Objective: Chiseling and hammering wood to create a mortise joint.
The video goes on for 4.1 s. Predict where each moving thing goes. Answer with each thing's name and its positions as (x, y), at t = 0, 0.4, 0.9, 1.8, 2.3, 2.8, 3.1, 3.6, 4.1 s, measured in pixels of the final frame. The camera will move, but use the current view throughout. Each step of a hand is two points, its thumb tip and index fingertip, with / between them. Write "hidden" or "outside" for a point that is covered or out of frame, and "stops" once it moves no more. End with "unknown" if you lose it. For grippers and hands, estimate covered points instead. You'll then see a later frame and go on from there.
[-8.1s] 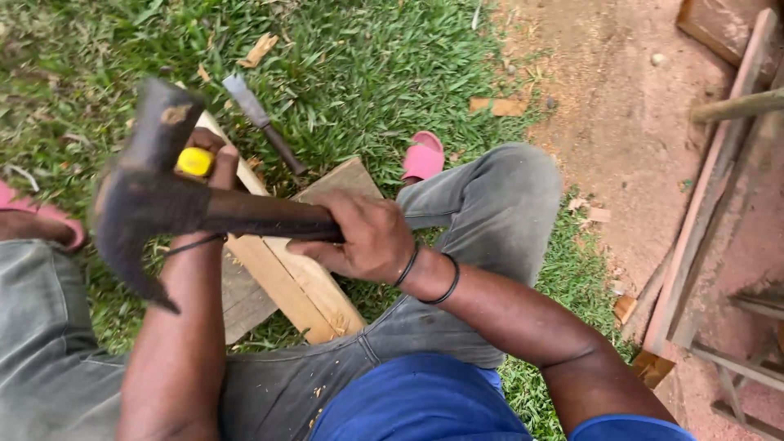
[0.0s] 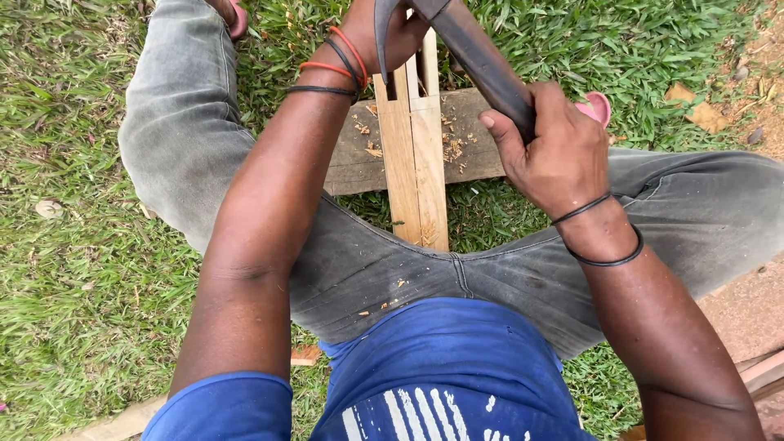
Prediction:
claw hammer with dark handle: (456, 27) (470, 28) (530, 22) (508, 48) (523, 41) (514, 27) (450, 42) (459, 35) (462, 47)
right hand: (487, 118)/(530, 103) (493, 117)/(533, 102) (522, 130)/(559, 115) (509, 141)/(556, 109) (512, 141)/(556, 109) (502, 125)/(549, 103) (480, 124)/(522, 110) (485, 120)/(529, 106) (484, 127)/(523, 116)

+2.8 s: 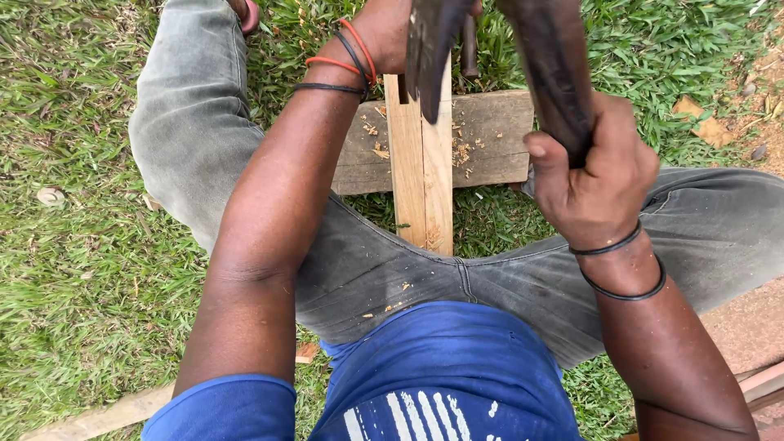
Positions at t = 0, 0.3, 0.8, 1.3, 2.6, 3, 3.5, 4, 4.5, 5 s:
claw hammer with dark handle: (543, 34) (474, 46) (485, 40) (486, 52) (524, 38) (490, 41) (496, 24) (516, 38) (480, 44) (481, 39)
yellow-handled chisel: hidden hidden hidden hidden (468, 5) (453, 1) outside (453, 7) (446, 16) (439, 25)
left hand: (452, 42)/(460, 17) (451, 34)/(466, 26) (454, 37)/(468, 17) (446, 40)/(467, 8) (465, 27)/(471, 2) (465, 11)/outside (447, 15)/(449, 7) (447, 23)/(462, 3) (457, 21)/outside (471, 47)/(473, 17)
right hand: (524, 129)/(570, 111) (498, 128)/(540, 117) (504, 124)/(548, 114) (502, 132)/(541, 123) (518, 134)/(561, 116) (498, 132)/(540, 115) (498, 124)/(540, 107) (502, 130)/(543, 111) (491, 124)/(529, 116) (489, 123)/(520, 124)

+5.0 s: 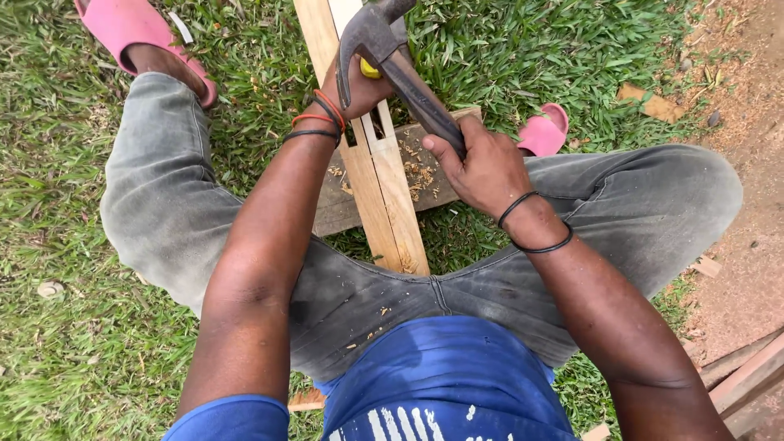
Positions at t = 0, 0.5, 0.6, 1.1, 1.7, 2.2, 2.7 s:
claw hammer with dark handle: (402, 76) (430, 61) (419, 78) (412, 87) (419, 82) (414, 85) (439, 72)
yellow-handled chisel: (370, 69) (374, 58) hidden hidden hidden hidden (351, 39)
left hand: (403, 80)/(398, 56) (397, 68)/(390, 45) (398, 67)/(395, 32) (394, 68)/(387, 58) (392, 65)/(387, 50) (403, 60)/(389, 45) (395, 53)/(387, 44)
right hand: (427, 144)/(458, 138) (454, 142)/(483, 117) (448, 148)/(479, 128) (446, 149)/(476, 135) (454, 148)/(485, 126) (442, 148)/(474, 131) (455, 145)/(482, 142)

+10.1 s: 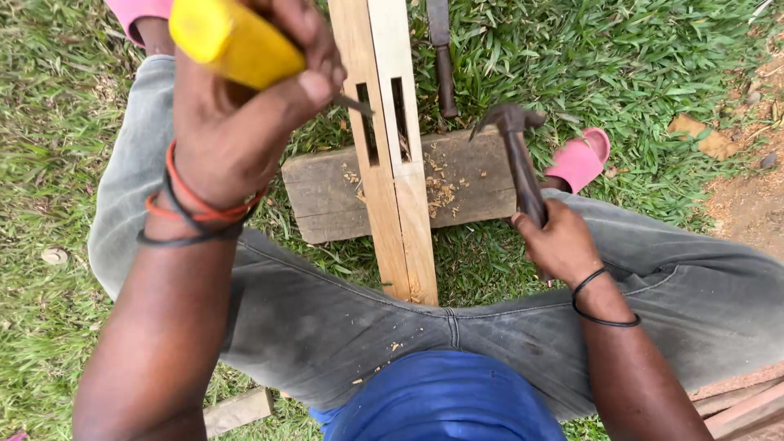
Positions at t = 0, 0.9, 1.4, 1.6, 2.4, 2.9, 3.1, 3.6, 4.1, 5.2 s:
claw hammer with dark handle: (522, 169) (493, 196) (496, 194) (495, 192) (504, 195) (494, 196) (495, 198) (619, 199) hidden hidden
yellow-handled chisel: (272, 61) (367, 52) (406, 112) (416, 132) (410, 99) (403, 134) (414, 163) (409, 134) (409, 131) (422, 144)
left hand: (332, 80)/(312, 64) (379, 86)/(378, 37) (408, 122)/(426, 88) (404, 132)/(431, 103) (408, 109)/(426, 75) (441, 148)/(415, 110) (452, 189)/(431, 158) (447, 172)/(455, 151) (448, 165)/(461, 160) (478, 171)/(455, 141)
right hand: (522, 212)/(535, 218) (495, 233)/(520, 222) (497, 230)/(519, 217) (496, 230)/(518, 216) (504, 230)/(529, 222) (497, 232)/(519, 219) (501, 234)/(520, 224) (579, 221)/(596, 212) (632, 245)/(641, 225) (619, 258)/(607, 234)

